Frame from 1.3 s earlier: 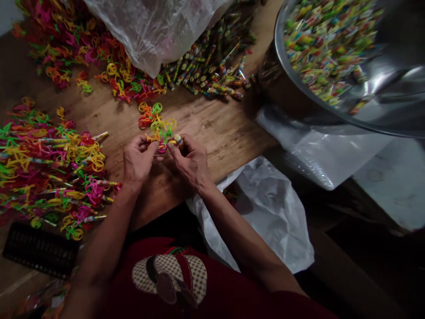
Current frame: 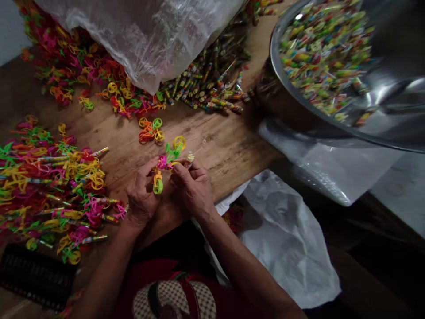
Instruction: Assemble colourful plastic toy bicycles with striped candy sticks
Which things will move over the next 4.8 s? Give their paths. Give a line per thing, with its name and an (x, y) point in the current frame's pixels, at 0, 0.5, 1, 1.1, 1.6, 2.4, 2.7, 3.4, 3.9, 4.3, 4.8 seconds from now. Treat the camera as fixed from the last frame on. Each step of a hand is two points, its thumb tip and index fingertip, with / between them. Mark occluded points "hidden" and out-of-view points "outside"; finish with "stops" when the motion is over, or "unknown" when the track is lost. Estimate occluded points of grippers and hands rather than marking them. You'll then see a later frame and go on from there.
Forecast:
yellow toy bicycle with pink and green wheels: (159, 175) (176, 185) (172, 190) (173, 189) (169, 192) (162, 190) (163, 189) (163, 189) (175, 193) (179, 194) (174, 193)
green toy bicycle with yellow wheels: (174, 150) (173, 161) (171, 162) (171, 162) (164, 167) (164, 167) (163, 166) (170, 169) (169, 170) (185, 172) (180, 172)
striped candy stick: (189, 159) (189, 167) (187, 167) (188, 166) (181, 168) (182, 177) (173, 185) (170, 187) (187, 171) (192, 171) (188, 170)
left hand: (160, 179)/(158, 162) (171, 177)/(170, 170) (171, 175)/(166, 177) (172, 178)/(168, 178) (170, 180)/(166, 179) (167, 178)/(162, 178) (166, 177)/(160, 177) (169, 177)/(163, 179) (177, 182)/(170, 182) (178, 185)/(172, 184) (172, 185)/(168, 182)
right hand: (174, 164)/(174, 165) (180, 174)/(176, 171) (179, 173)/(175, 172) (179, 173)/(175, 173) (175, 174)/(175, 178) (174, 179)/(169, 180) (174, 186)/(166, 184) (168, 185)/(166, 186) (174, 177)/(168, 173) (178, 185)/(175, 179) (171, 185)/(173, 180)

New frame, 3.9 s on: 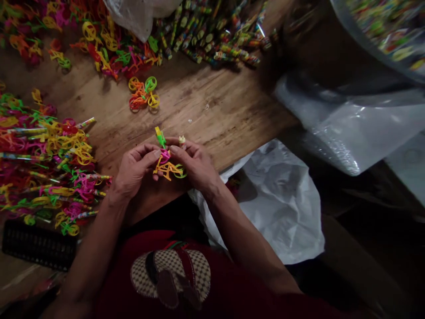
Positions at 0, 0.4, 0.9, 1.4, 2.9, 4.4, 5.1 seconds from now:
yellow toy bicycle with pink and green wheels: (168, 166) (173, 166) (167, 166) (165, 164) (157, 153) (150, 141) (159, 147)
green toy bicycle with yellow wheels: (161, 138) (179, 140) (174, 140) (174, 140) (174, 124) (171, 107) (171, 107)
striped candy stick: (182, 141) (187, 140) (184, 139) (187, 137) (185, 125) (164, 148) (174, 145)
left hand: (170, 152)/(163, 154) (171, 157)/(165, 156) (165, 157)/(161, 155) (158, 153)/(157, 156) (163, 146)/(162, 135) (155, 146)/(152, 143) (160, 149)/(158, 152)
right hand: (167, 147)/(161, 144) (171, 157)/(169, 151) (163, 157)/(166, 152) (159, 155)/(163, 150) (161, 136)/(170, 140) (161, 149)/(161, 158) (170, 150)/(167, 150)

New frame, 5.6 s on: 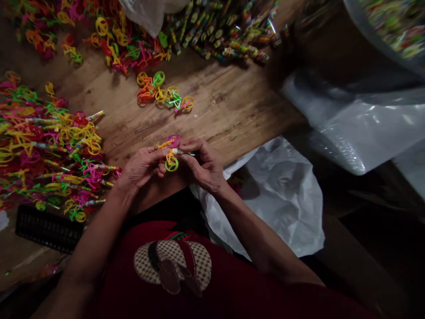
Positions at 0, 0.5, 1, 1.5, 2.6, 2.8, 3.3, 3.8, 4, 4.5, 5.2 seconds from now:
yellow toy bicycle with pink and green wheels: (170, 152) (168, 159) (123, 175) stops
green toy bicycle with yellow wheels: (179, 102) (179, 102) (179, 102) (164, 101) (154, 126) (156, 127) (163, 132) (168, 133) (169, 137) (171, 142) (179, 149)
striped candy stick: (183, 152) (177, 156) (130, 166) (130, 166) (130, 166) (130, 166) (130, 166) (130, 166) (130, 166) (130, 166) hidden
striped candy stick: hidden hidden hidden hidden (171, 127) (172, 129) (178, 134) (184, 142) (177, 145) (177, 147) (183, 154)
left hand: (175, 153)/(170, 158) (171, 157)/(166, 163) (68, 128)/(45, 102) (179, 97)/(172, 109) (157, 130)/(156, 130) (159, 130)/(159, 132) (165, 133)/(163, 138) (173, 136)/(170, 144) (171, 142)/(169, 148) (171, 143)/(169, 151) (184, 151)/(176, 160)
right hand: (182, 155)/(179, 155) (175, 164)/(168, 161) (186, 117)/(181, 103) (175, 120)/(172, 111) (163, 128)/(158, 127) (168, 130)/(164, 127) (176, 136)/(169, 131) (180, 145)/(171, 138) (177, 154)/(170, 143) (181, 154)/(174, 143) (192, 165)/(177, 157)

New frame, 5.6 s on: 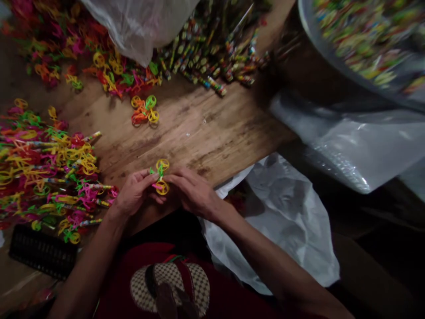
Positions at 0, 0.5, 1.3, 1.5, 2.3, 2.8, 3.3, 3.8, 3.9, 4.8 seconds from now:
green toy bicycle with yellow wheels: (160, 176) (129, 163) (130, 167) (124, 166) (132, 167) (140, 166) (146, 170) (145, 169) (146, 169) (153, 170)
striped candy stick: (167, 178) (145, 166) (150, 158) (150, 156) (159, 160) (153, 163) (154, 169) (155, 170) (156, 170) (163, 173)
left hand: (163, 174)/(159, 181) (132, 161)/(129, 170) (137, 176)/(133, 178) (130, 175)/(127, 178) (137, 175)/(137, 175) (143, 172)/(142, 170) (150, 174)/(153, 175) (150, 173)/(152, 173) (150, 174)/(152, 175) (158, 174)/(155, 177)
right hand: (175, 183)/(160, 176) (172, 174)/(159, 170) (143, 165)/(147, 173) (156, 150)/(156, 158) (153, 165)/(151, 162) (149, 168)/(148, 165) (153, 171)/(150, 170) (156, 172)/(152, 170) (156, 172)/(152, 170) (159, 175)/(157, 178)

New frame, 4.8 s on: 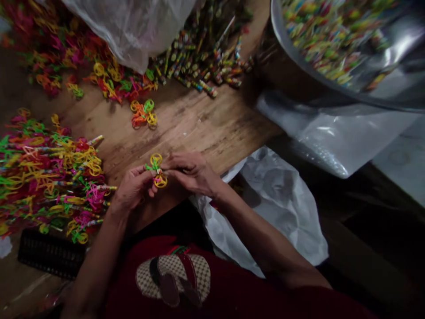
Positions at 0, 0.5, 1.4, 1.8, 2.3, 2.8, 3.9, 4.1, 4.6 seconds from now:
green toy bicycle with yellow wheels: (157, 170) (124, 169) (112, 166) stops
orange toy bicycle with red and yellow wheels: (138, 115) (138, 115) (151, 134) (150, 147) (157, 162) (148, 149) (149, 156) (153, 159) (156, 162)
orange toy bicycle with green and yellow wheels: (149, 113) (149, 113) (152, 123) (153, 131) (157, 136) stops
striped candy stick: (166, 172) (138, 167) hidden hidden hidden hidden hidden hidden hidden
left hand: (162, 173)/(158, 176) (127, 169)/(120, 165) (140, 131)/(140, 134) (152, 138)/(149, 132) (140, 134)/(141, 126) (155, 147)/(153, 148) (149, 159)/(149, 158) (151, 160)/(151, 161) (158, 161)/(158, 164)
right hand: (162, 174)/(160, 177) (138, 161)/(137, 154) (158, 132)/(152, 133) (159, 137)/(152, 140) (156, 148)/(155, 153) (183, 119)/(179, 117) (159, 155)/(156, 152) (160, 157)/(156, 155) (165, 162)/(159, 161)

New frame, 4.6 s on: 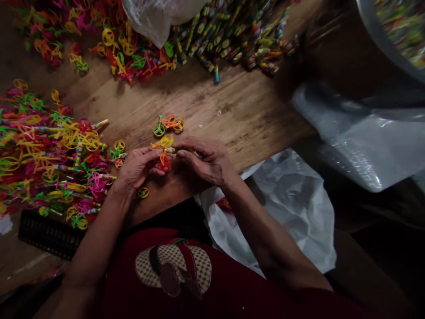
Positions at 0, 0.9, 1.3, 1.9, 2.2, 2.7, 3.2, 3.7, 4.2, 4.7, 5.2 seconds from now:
orange toy bicycle with red and yellow wheels: (164, 152) (113, 151) (113, 151) (113, 151) (113, 151) (113, 151) (113, 151) hidden hidden hidden hidden
orange toy bicycle with green and yellow wheels: (169, 125) (169, 125) (164, 129) (164, 112) (154, 125) (159, 138) (169, 150) (119, 148) (135, 140) stops
striped candy stick: (173, 151) (130, 155) hidden hidden hidden hidden hidden hidden hidden hidden hidden
striped candy stick with blue end: (216, 74) (216, 74) (216, 74) (214, 73) (175, 114) (175, 138) (181, 153) (132, 155) (126, 150) hidden hidden
striped candy stick: hidden hidden hidden hidden hidden hidden hidden hidden hidden (213, 108) (192, 122)
pink and yellow toy bicycle: hidden hidden hidden hidden hidden hidden hidden hidden (121, 40) (140, 97) (141, 87)
left hand: (168, 152)/(166, 155) (100, 140)/(88, 160) unknown
right hand: (176, 153)/(169, 152) (181, 136)/(176, 128) (170, 130)/(165, 122) (212, 75)/(211, 77) (184, 119)/(174, 115) (170, 140)/(165, 137) (180, 153)/(174, 156) (180, 124)/(178, 123) (199, 70)/(192, 69) (208, 118)/(205, 108) (188, 124)/(181, 124)

